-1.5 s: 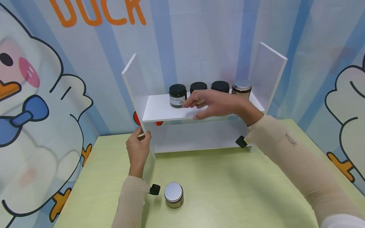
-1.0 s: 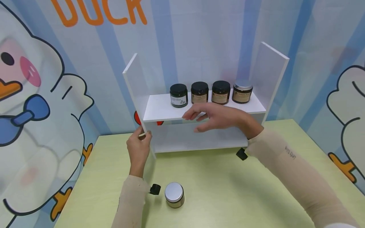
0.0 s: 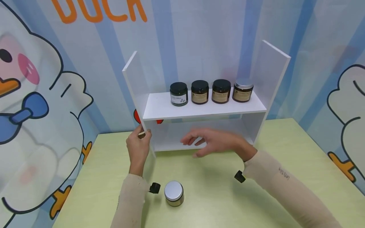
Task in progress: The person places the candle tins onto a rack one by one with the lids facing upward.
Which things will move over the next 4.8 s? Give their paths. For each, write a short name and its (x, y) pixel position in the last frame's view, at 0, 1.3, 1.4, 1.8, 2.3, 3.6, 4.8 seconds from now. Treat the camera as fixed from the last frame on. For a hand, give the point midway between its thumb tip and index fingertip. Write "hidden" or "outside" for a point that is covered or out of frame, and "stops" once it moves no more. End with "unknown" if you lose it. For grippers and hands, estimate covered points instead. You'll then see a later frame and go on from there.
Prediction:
right hand: (187, 146) (180, 175) (179, 177) (177, 182) (175, 184) (173, 185) (173, 187)

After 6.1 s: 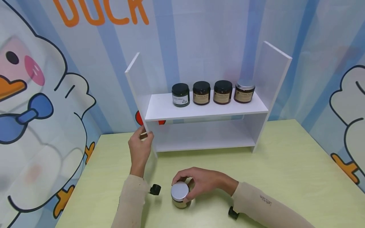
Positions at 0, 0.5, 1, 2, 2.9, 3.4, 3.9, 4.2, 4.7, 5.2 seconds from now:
amber candle jar with silver lid: (181, 195) (183, 193) (185, 190) (188, 180) (192, 165) (193, 156) (193, 146) (194, 139) (194, 127) (193, 117)
right hand: (178, 187) (180, 184) (181, 181) (185, 171) (188, 156) (189, 149) (189, 139) (191, 132) (191, 120) (190, 111)

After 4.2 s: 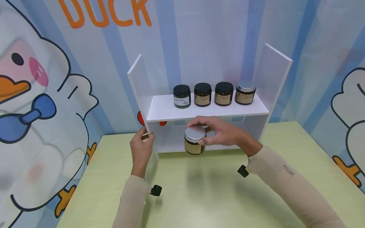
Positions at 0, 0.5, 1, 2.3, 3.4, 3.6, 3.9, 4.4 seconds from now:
amber candle jar with silver lid: (195, 140) (195, 128) (194, 118) (191, 110) (189, 109) stops
right hand: (192, 133) (192, 121) (191, 112) (188, 104) (186, 104) stops

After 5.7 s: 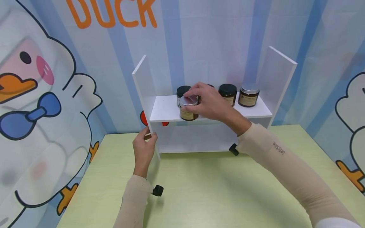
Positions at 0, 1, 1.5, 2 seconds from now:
amber candle jar with silver lid: (189, 108) (184, 109) stops
right hand: (184, 104) (178, 104) (176, 106) (175, 105)

